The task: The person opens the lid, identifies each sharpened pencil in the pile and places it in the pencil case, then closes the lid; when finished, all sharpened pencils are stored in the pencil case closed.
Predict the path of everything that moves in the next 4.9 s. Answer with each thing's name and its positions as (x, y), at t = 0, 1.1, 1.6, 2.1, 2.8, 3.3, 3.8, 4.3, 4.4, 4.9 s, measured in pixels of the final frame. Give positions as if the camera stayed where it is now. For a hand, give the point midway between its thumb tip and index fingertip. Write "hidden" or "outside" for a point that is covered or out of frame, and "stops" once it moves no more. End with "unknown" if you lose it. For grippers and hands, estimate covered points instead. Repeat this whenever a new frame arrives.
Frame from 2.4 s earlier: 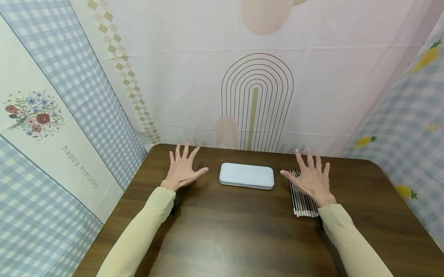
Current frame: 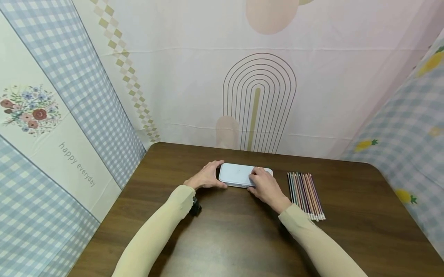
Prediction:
right hand: (250, 184) (252, 185) (252, 184) (253, 184) (264, 176) (265, 167) (273, 155) (274, 151) stops

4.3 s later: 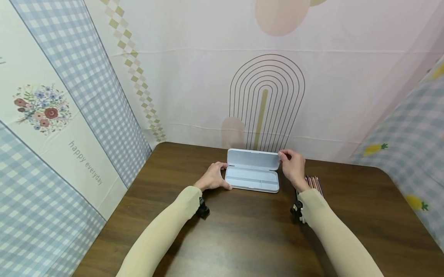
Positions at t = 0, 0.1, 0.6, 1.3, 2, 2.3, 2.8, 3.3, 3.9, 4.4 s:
right hand: (280, 153) (280, 153) (281, 151) (282, 155) (292, 161) (297, 168) (315, 183) (325, 196) (327, 202) (328, 203)

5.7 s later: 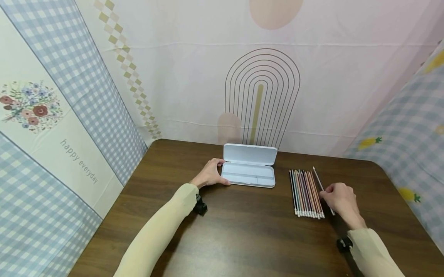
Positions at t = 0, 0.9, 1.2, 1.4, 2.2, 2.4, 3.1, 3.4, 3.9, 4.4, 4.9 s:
gray pencil: (323, 190) (289, 177) (274, 175) (267, 174) (251, 172) stops
right hand: (325, 194) (298, 184) (282, 178) (275, 176) (256, 172) (256, 172) (256, 173) (256, 173) (256, 173) (256, 168) (265, 168)

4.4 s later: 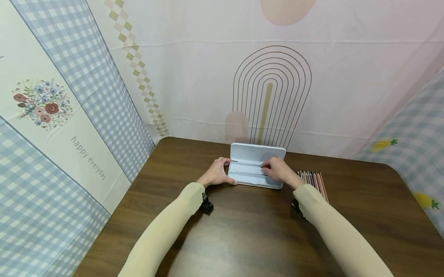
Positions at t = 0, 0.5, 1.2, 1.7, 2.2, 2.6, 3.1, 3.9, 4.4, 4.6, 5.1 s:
yellow pencil: hidden hidden hidden hidden (324, 196) (324, 196) (324, 196) (324, 195) (324, 194) (322, 189) (311, 184)
right hand: (263, 168) (273, 168) (293, 176) (311, 188) (323, 194) (327, 197) (329, 200) (329, 200) (328, 200) (325, 197) (316, 189)

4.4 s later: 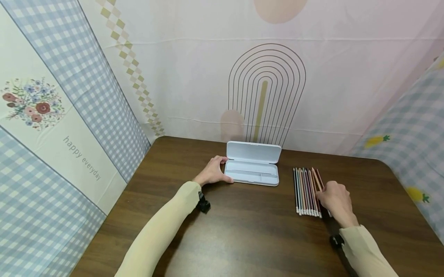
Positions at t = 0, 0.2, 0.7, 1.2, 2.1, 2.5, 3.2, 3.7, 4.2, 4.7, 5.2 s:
yellow pencil: (319, 190) (317, 185) (306, 181) (291, 177) (267, 172) (261, 171) (253, 171) (251, 172) stops
right hand: (323, 196) (320, 193) (311, 186) (297, 182) (273, 173) (266, 171) (258, 172) stops

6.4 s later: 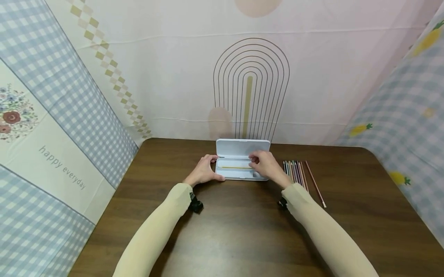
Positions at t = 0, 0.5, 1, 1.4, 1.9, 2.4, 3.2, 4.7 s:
right hand: (251, 161) (262, 162) (276, 166) (288, 173) (299, 180) (305, 185) (310, 190) (303, 182)

